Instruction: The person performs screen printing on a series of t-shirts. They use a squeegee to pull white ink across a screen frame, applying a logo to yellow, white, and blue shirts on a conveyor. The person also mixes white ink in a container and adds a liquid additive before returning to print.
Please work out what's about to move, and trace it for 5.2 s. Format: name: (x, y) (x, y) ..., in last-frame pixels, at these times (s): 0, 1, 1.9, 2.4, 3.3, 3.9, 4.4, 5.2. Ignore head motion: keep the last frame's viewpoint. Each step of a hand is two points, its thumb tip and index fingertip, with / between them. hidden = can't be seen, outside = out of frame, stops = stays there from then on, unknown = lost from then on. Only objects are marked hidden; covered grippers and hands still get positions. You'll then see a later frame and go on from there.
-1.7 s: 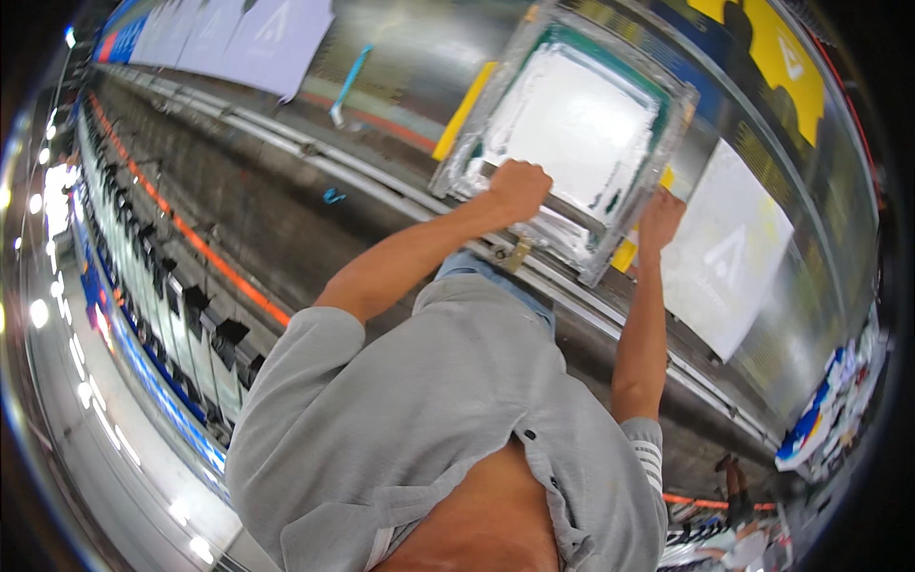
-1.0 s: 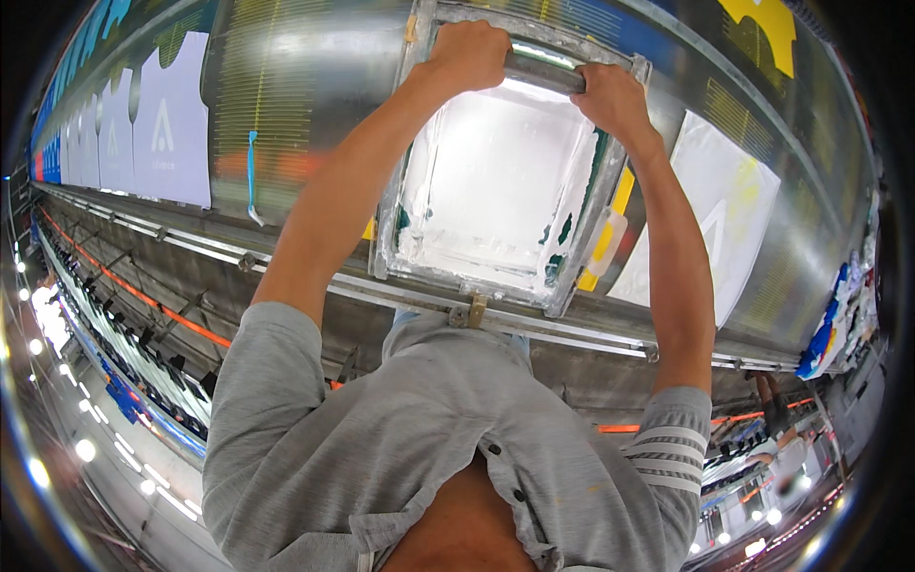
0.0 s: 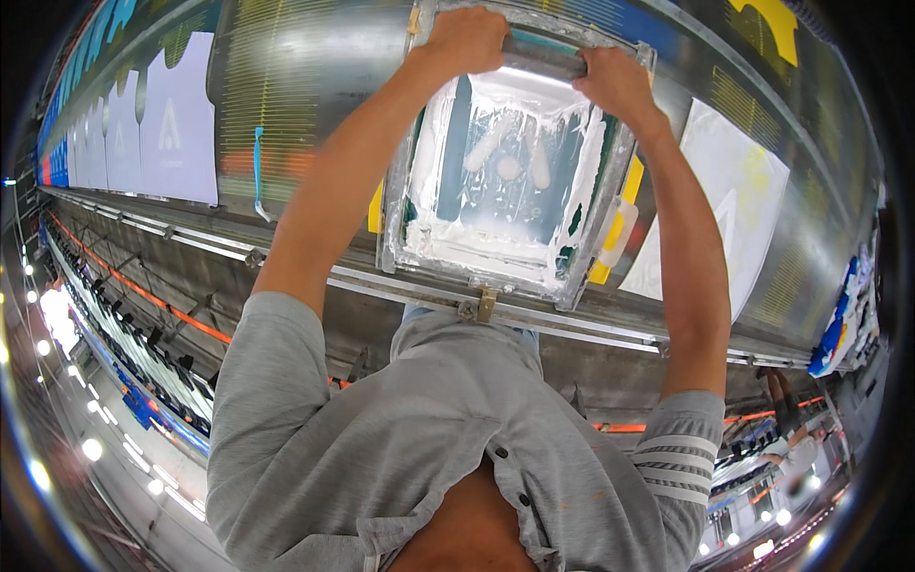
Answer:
metal screen printing frame: (512, 157) (512, 157) (513, 153) (510, 140) (212, 107) (207, 105) (206, 113) (192, 120)
squeegee: (532, 60) (484, 255) (521, 128) (487, 262) (205, 181) (199, 174) (200, 181) (202, 72)
left hand: (484, 48)/(502, 40) (464, 259)/(477, 243) (490, 130)/(506, 115) (470, 265)/(481, 249) (191, 186)/(200, 174) (186, 174)/(196, 167) (189, 182)/(198, 176) (186, 79)/(198, 70)
right hand: (590, 75)/(588, 66) (602, 217)/(634, 195) (619, 186)/(623, 186) (642, 189)/(644, 180) (253, 109)/(266, 100) (249, 109)/(261, 105) (251, 99)/(270, 98) (212, 70)/(219, 63)

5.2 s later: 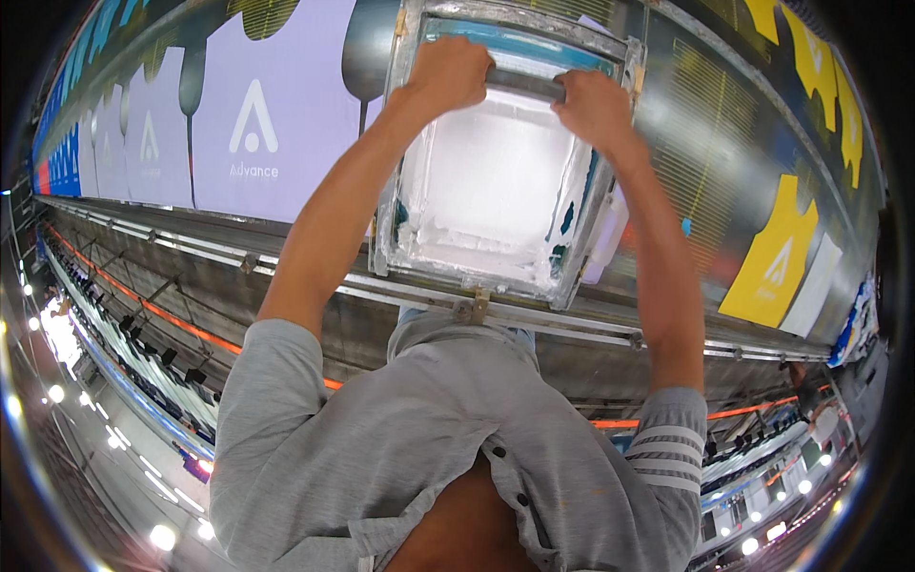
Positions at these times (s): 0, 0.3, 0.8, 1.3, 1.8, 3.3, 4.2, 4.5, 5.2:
metal screen printing frame: (500, 160) (500, 160) (500, 160) (500, 160) (500, 160) (367, 123) (275, 130) stops
squeegee: (518, 86) (486, 220) (521, 69) (495, 187) (480, 256) (353, 223) (268, 210) (278, 124) (272, 153)
left hand: (466, 77)/(483, 71) (440, 215)/(459, 203) (473, 60)/(489, 53) (449, 185)/(467, 174) (458, 259)/(466, 245) (333, 223)/(349, 210) (253, 213)/(264, 201) (253, 132)/(270, 121) (249, 158)/(263, 146)
right hand: (566, 102)/(563, 92) (527, 228)/(524, 217) (575, 88)/(569, 75) (539, 201)/(537, 192) (580, 214)/(617, 188) (503, 132)/(504, 128) (378, 122)/(384, 120) (298, 126)/(306, 121) (295, 149)/(295, 149)

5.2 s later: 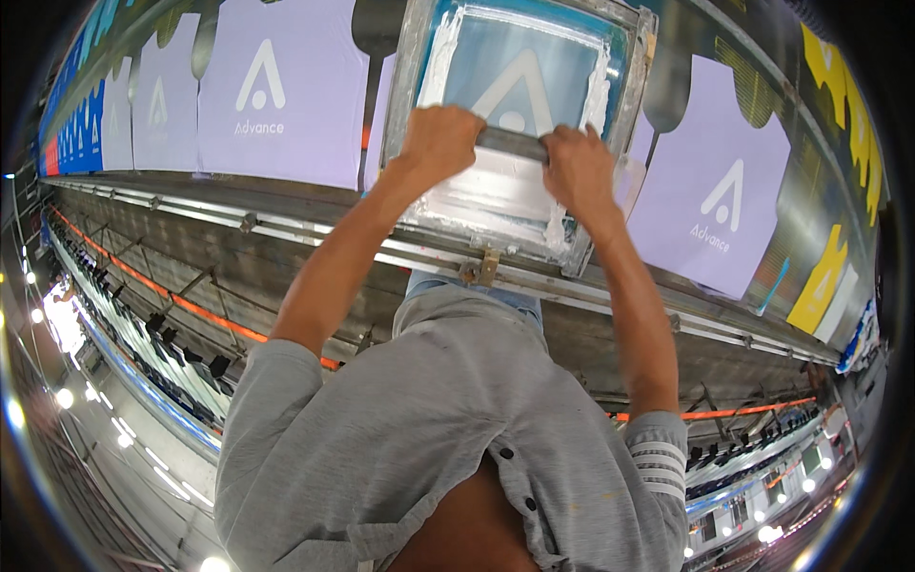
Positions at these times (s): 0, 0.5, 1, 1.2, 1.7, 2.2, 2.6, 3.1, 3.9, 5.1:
metal screen printing frame: (515, 122) (515, 122) (515, 122) (515, 122) (515, 122) (518, 113) (514, 117) (371, 87) (286, 89) (264, 91)
squeegee: (508, 143) (527, 75) (520, 108) (497, 191) (499, 195) (543, 19) (493, 179) (363, 182) (285, 165) (288, 147)
left hand: (461, 139)/(477, 129) (474, 68)/(488, 61) (471, 104)/(488, 97) (457, 187)/(472, 174) (474, 203)/(478, 186) (506, 19)/(519, 8) (483, 185)/(492, 174) (345, 181)/(360, 170) (267, 166)/(279, 155) (262, 144)/(276, 136)
right hand: (557, 151)/(551, 149) (580, 87)/(578, 86) (568, 122)/(561, 111) (541, 203)/(538, 196) (631, 155)/(652, 151) (627, 162)/(629, 161) (636, 147)/(636, 152) (515, 97)/(522, 92) (386, 74)/(409, 81) (317, 143)/(317, 141)

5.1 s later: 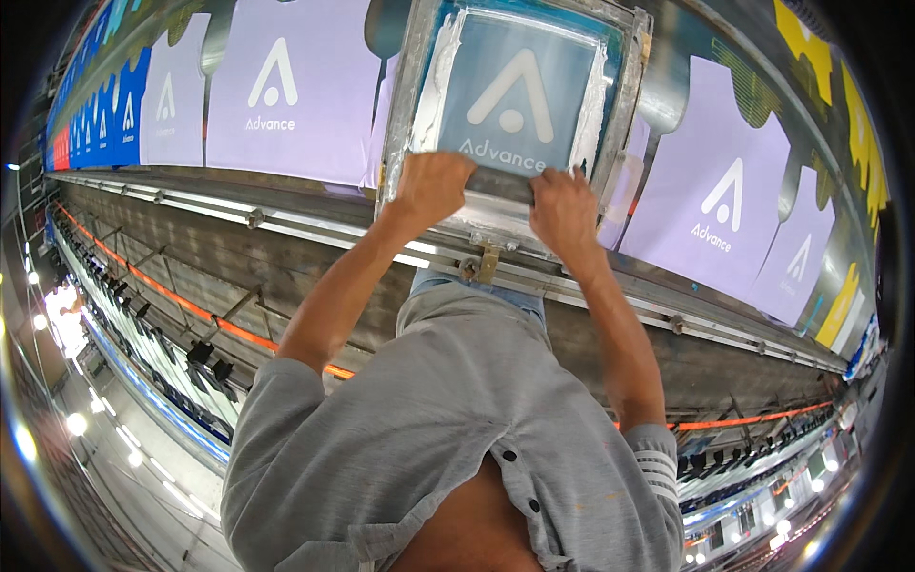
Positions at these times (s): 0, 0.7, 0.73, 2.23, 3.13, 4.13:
metal screen printing frame: (515, 117) (515, 117) (515, 117) (517, 114) (282, 88) (297, 77)
squeegee: (496, 186) (528, 69) (525, 83) (498, 177) (275, 175) (263, 179)
left hand: (454, 175)/(471, 167) (480, 58)/(493, 54) (476, 74)/(490, 70) (483, 179)/(495, 163) (259, 179)/(273, 164) (234, 185)/(257, 163)
right hand: (543, 191)/(541, 188) (578, 76)/(576, 69) (572, 94)/(569, 85) (629, 145)/(633, 151) (381, 92)/(386, 91) (350, 104)/(357, 98)

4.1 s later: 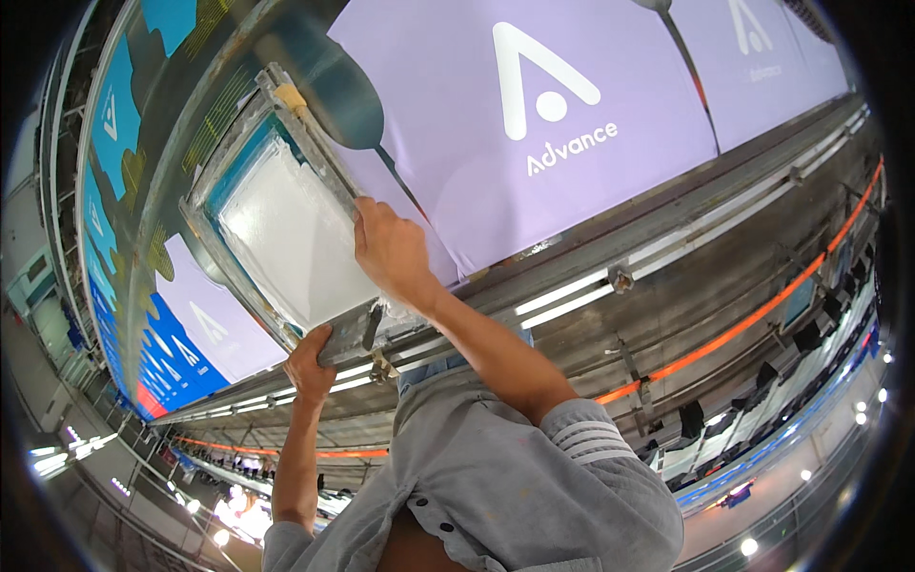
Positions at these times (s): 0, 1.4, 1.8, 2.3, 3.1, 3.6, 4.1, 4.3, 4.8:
metal screen printing frame: (293, 232) (282, 228) (280, 222) (278, 227) (296, 230) (317, 232) stops
squeegee: (343, 336) (335, 353) (328, 354) (324, 350) (348, 342) (280, 218) (272, 212) (323, 285) (255, 199)
left hand: (321, 360)/(326, 327) (328, 361)/(321, 337) (315, 361)/(316, 335) (312, 361)/(315, 333) (327, 363)/(332, 334) (260, 239)/(267, 224) (258, 234)/(265, 223) (306, 299)/(310, 291) (240, 226)/(245, 213)
right hand: (363, 220)/(364, 208) (353, 243)/(352, 219) (353, 244)/(351, 219) (351, 241)/(352, 216) (349, 226)/(365, 200) (291, 201)/(295, 196) (285, 194)/(288, 190) (341, 270)/(341, 268) (275, 179)/(277, 173)

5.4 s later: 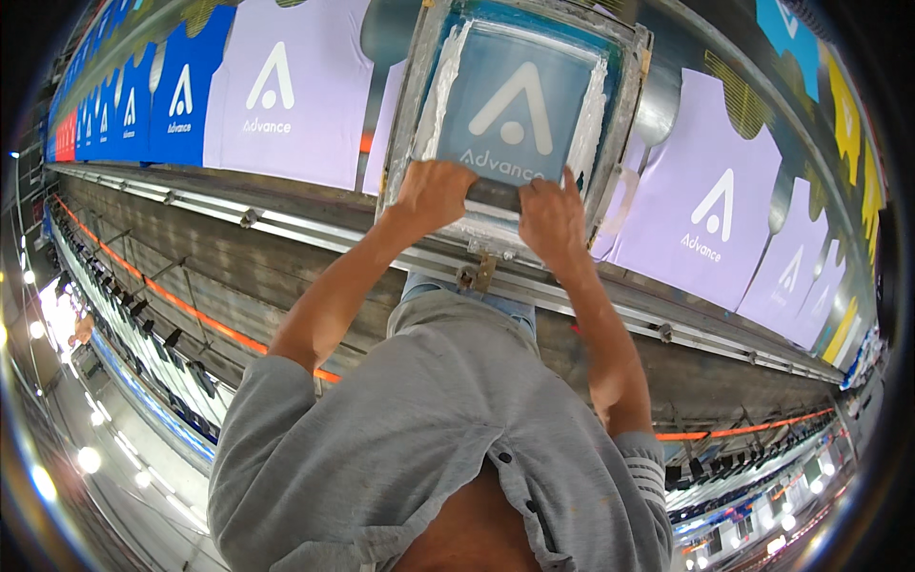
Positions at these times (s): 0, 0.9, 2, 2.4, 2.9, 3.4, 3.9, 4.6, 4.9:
metal screen printing frame: (515, 129) (518, 130) (345, 83) (325, 82) (317, 85) (294, 88) stops
squeegee: (492, 196) (548, 24) (323, 169) (299, 165) (300, 172) (321, 17) (296, 114) (321, 10) (295, 108)
left hand: (455, 188)/(471, 179) (515, 35)/(525, 28) (307, 173)/(313, 167) (290, 164)/(291, 164) (285, 173)/(294, 163) (290, 25)/(301, 19) (271, 117)/(283, 114) (289, 19)/(300, 12) (270, 112)/(284, 106)
right hand: (530, 201)/(528, 198) (622, 170)/(627, 171) (449, 93)/(456, 94) (429, 86)/(437, 89) (425, 82)/(434, 80) (346, 19)/(355, 14) (318, 113)/(321, 112) (346, 15)/(353, 7) (315, 104)/(318, 104)

